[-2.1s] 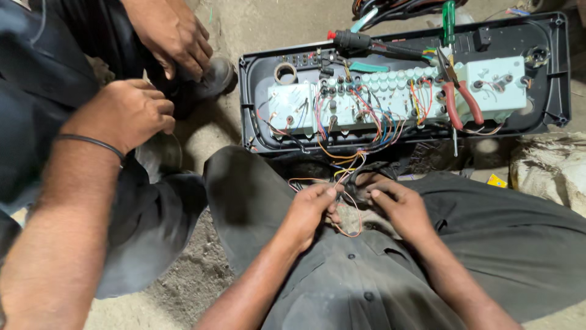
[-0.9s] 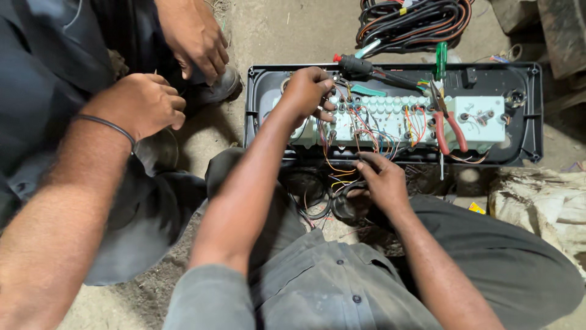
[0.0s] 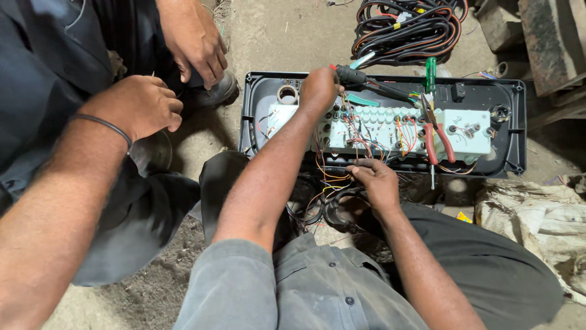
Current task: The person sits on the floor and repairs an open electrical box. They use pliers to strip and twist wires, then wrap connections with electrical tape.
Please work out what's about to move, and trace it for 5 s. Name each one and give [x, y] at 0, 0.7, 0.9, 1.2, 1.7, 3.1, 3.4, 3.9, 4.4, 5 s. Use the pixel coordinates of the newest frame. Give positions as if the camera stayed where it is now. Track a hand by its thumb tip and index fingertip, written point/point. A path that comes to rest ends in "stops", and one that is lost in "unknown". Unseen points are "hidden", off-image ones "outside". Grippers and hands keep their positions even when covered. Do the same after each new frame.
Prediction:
red-handled pliers: [434, 131] [434, 131] [424, 122] [420, 119] [413, 204] [347, 227] [352, 226] [359, 228] [419, 262] [350, 232]
pale pinkish-orange wire: [356, 154] [328, 172] [316, 179] [324, 186] [346, 175] [364, 182] [367, 180] [372, 181] [384, 187] [384, 187]
orange wire: hidden hidden hidden hidden hidden [288, 172] [289, 172] [288, 174] [263, 176] [286, 179]
left hand: [340, 90]/[335, 88] [321, 129]/[323, 136] [290, 185]/[294, 188] [297, 202]/[302, 204] [325, 194]/[330, 193] [337, 220]/[336, 214] [336, 218]/[339, 215] [338, 223]/[339, 219] [232, 218]/[244, 208] [334, 225]/[338, 221]
right hand: [355, 170]/[355, 163] [429, 139]/[443, 126] [413, 148]/[434, 127] [420, 133]/[436, 121] [412, 253]/[422, 249] [359, 259]/[356, 234] [363, 252]/[356, 225] [373, 250]/[365, 232] [429, 305]/[411, 284] [362, 265]/[358, 234]

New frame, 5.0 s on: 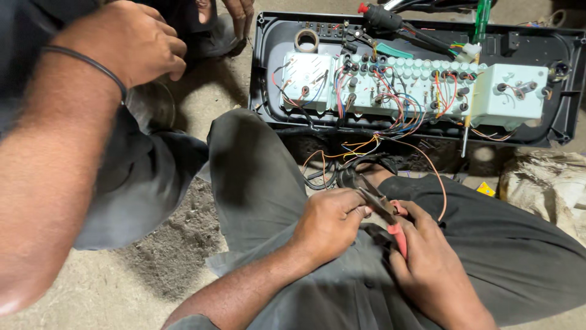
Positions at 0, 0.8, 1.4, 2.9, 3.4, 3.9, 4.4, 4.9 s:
red-handled pliers: [389, 218] [369, 209] [530, 71] [464, 67] stops
orange wire: [314, 154] [317, 150] [288, 158] [273, 181] [317, 165] [317, 158] [381, 176] [382, 173]
left hand: [367, 208]/[372, 203] [350, 193]/[354, 196] [236, 180]/[251, 175] [240, 186]/[252, 185] [368, 170]/[367, 170] [387, 182]/[387, 179] [381, 172]/[387, 168] [380, 169]/[385, 167]
right hand: [394, 250]/[392, 218] [379, 241]/[369, 237] [509, 99]/[520, 105] [382, 155]/[377, 157] [392, 159]/[387, 160] [388, 173]/[377, 174] [388, 175]/[382, 177] [391, 168]/[382, 173]

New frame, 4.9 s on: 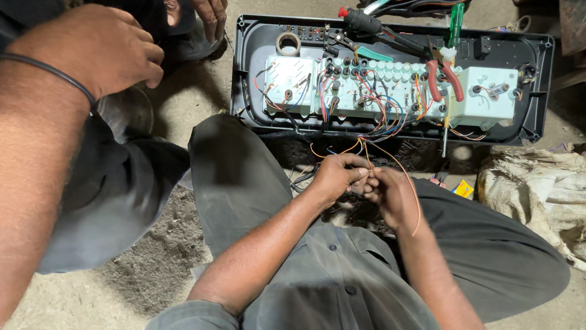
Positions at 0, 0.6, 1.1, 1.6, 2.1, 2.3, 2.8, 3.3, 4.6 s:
roll of black electrical tape: [288, 44] [288, 44] [288, 44] [288, 44] [288, 44] [288, 44] [288, 44] [288, 44] [325, 36]
orange wire: [368, 174] [370, 172] [370, 175] [370, 173] [373, 171] [373, 172] [373, 170] [373, 172] [380, 178]
left hand: [366, 170]/[370, 168] [366, 169]/[372, 166] [366, 169]/[372, 166] [365, 168]/[371, 165] [368, 168]/[372, 165] [368, 168]/[373, 164] [363, 168]/[368, 164] [364, 170]/[371, 165] [334, 53]/[307, 28]
right hand: [377, 169]/[367, 174] [373, 171]/[370, 168] [376, 172]/[378, 167] [372, 174]/[376, 167] [376, 173]/[377, 168] [372, 173]/[367, 172] [376, 163]/[369, 172] [379, 165]/[370, 172] [381, 172]/[378, 184]

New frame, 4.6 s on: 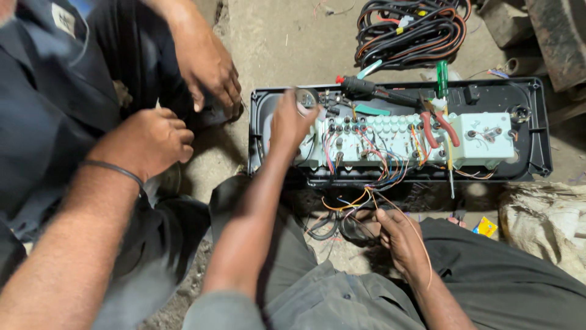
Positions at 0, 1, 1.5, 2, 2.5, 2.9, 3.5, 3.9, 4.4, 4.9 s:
roll of black electrical tape: [307, 100] [343, 179] [361, 218] [364, 224] [376, 208] [359, 214] [373, 203] [358, 213] [372, 202] [363, 208]
left hand: [321, 107]/[295, 89] [164, 155]/[166, 156] [365, 227]/[358, 208] [367, 230]/[361, 227] [382, 214]/[363, 203] [363, 211]/[360, 210] [377, 202]/[369, 200] [364, 208]/[361, 218] [384, 198]/[380, 197] [370, 205]/[370, 215]
right hand: [379, 210]/[378, 222] [381, 214]/[370, 212] [379, 218]/[378, 207] [381, 217]/[381, 213] [370, 226]/[365, 228] [374, 216]/[376, 223] [375, 219]/[374, 222] [379, 210]/[381, 208] [373, 214]/[374, 209] [373, 208]/[372, 199]

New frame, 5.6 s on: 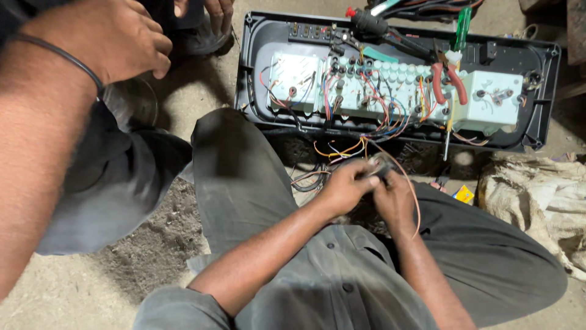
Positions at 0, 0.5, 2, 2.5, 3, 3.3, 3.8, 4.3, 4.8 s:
roll of black electrical tape: [378, 168] [377, 176] [357, 179] [361, 199] [327, 48] [323, 54] stops
pale pinkish-orange wire: [407, 178] [407, 178] [407, 178] [407, 178] [407, 178] [380, 198] [367, 190] [361, 180] [363, 184]
orange wire: [375, 179] [377, 183] [365, 173] [372, 170] [381, 204] [368, 205] [361, 192] [348, 180] [347, 180]
left hand: [375, 179]/[373, 170] [375, 176]/[375, 175] [354, 172]/[361, 167] [359, 187]/[365, 183] [321, 33]/[321, 34] [359, 130]/[347, 145] [346, 216]/[347, 217] [322, 184]/[318, 180] [326, 165]/[318, 160]
right hand: [375, 178]/[376, 170] [378, 176]/[377, 168] [363, 167]/[364, 168] [369, 157]/[369, 159] [393, 148]/[372, 163] [380, 159]/[373, 162] [388, 155]/[383, 157] [388, 158]/[383, 159] [434, 136]/[441, 129]

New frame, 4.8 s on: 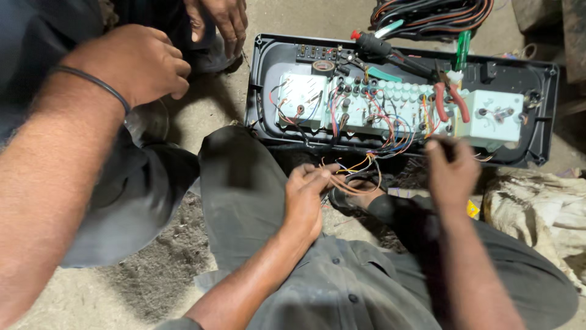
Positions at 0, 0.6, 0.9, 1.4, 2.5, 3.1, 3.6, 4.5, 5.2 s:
red-handled pliers: [448, 93] [432, 89] [452, 125] [342, 202] [436, 181] [474, 173] [453, 113] [465, 126] [391, 197]
pale pinkish-orange wire: [362, 192] [350, 191] [346, 204] [349, 184] [370, 197] [370, 197] [370, 197] [370, 197] [372, 182]
orange wire: [346, 189] [320, 187] [307, 180] [310, 183] [361, 184] [361, 184] [361, 184] [361, 184] [369, 185]
left hand: [325, 174]/[318, 170] [306, 184]/[306, 177] [314, 191]/[320, 183] [318, 199]/[323, 199] [296, 158]/[294, 155] [315, 174]/[315, 174] [300, 202]/[292, 199] [302, 177]/[300, 170] [367, 209]/[374, 205]
right hand: [429, 144]/[436, 137] [418, 103]/[449, 92] [445, 137]/[443, 145] [359, 222]/[358, 207] [437, 205]/[426, 203] [463, 191]/[454, 191] [441, 128]/[463, 127] [464, 132]/[475, 132] [398, 208]/[384, 194]

